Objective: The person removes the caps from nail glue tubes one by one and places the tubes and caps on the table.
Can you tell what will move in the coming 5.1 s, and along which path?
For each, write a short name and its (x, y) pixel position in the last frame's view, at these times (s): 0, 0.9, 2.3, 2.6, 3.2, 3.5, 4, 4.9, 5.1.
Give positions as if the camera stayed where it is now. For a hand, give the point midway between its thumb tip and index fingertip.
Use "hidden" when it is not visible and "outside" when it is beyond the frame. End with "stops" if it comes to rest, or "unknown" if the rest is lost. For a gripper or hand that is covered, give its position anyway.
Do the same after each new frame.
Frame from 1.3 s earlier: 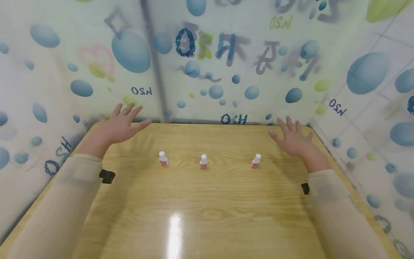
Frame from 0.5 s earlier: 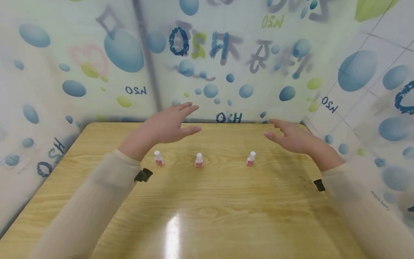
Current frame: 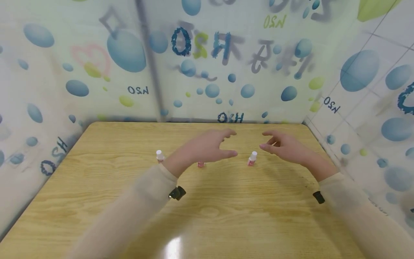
left hand: (233, 143) (247, 158) (249, 163) stops
right hand: (257, 140) (247, 154) (247, 158) stops

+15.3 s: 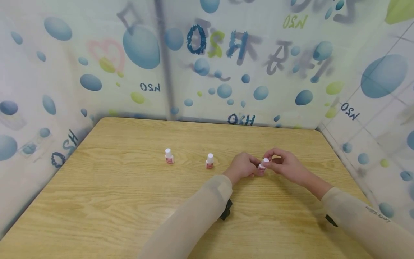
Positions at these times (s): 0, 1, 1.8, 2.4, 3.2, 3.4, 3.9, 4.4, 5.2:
white nail glue cap: (266, 161) (265, 161) (272, 154) (279, 158) (280, 161) (277, 164) (272, 169) stops
left hand: (261, 169) (261, 170) (260, 169) (260, 169) (261, 169) (261, 169) (259, 170) (259, 169) (242, 149)
right hand: (260, 162) (258, 163) (266, 156) (273, 158) (274, 162) (271, 166) (266, 172) (265, 170) (242, 138)

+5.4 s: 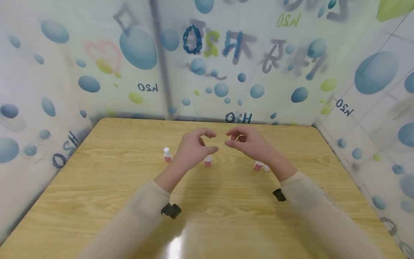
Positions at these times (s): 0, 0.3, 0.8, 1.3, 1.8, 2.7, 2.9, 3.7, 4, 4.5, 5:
left hand: (214, 143) (202, 155) (204, 166) stops
right hand: (222, 139) (205, 151) (199, 162) (199, 161) (198, 161) (198, 159) stops

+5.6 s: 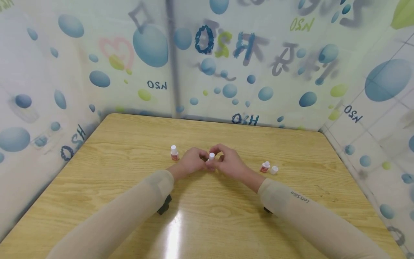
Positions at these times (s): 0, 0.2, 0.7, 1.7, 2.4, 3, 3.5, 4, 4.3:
white nail glue cap: (212, 156) (212, 155) (212, 156) (212, 155) (213, 155) (217, 154) (218, 155) stops
right hand: (205, 157) (206, 158) (206, 158) (205, 157) (206, 155) (211, 154) (213, 155) stops

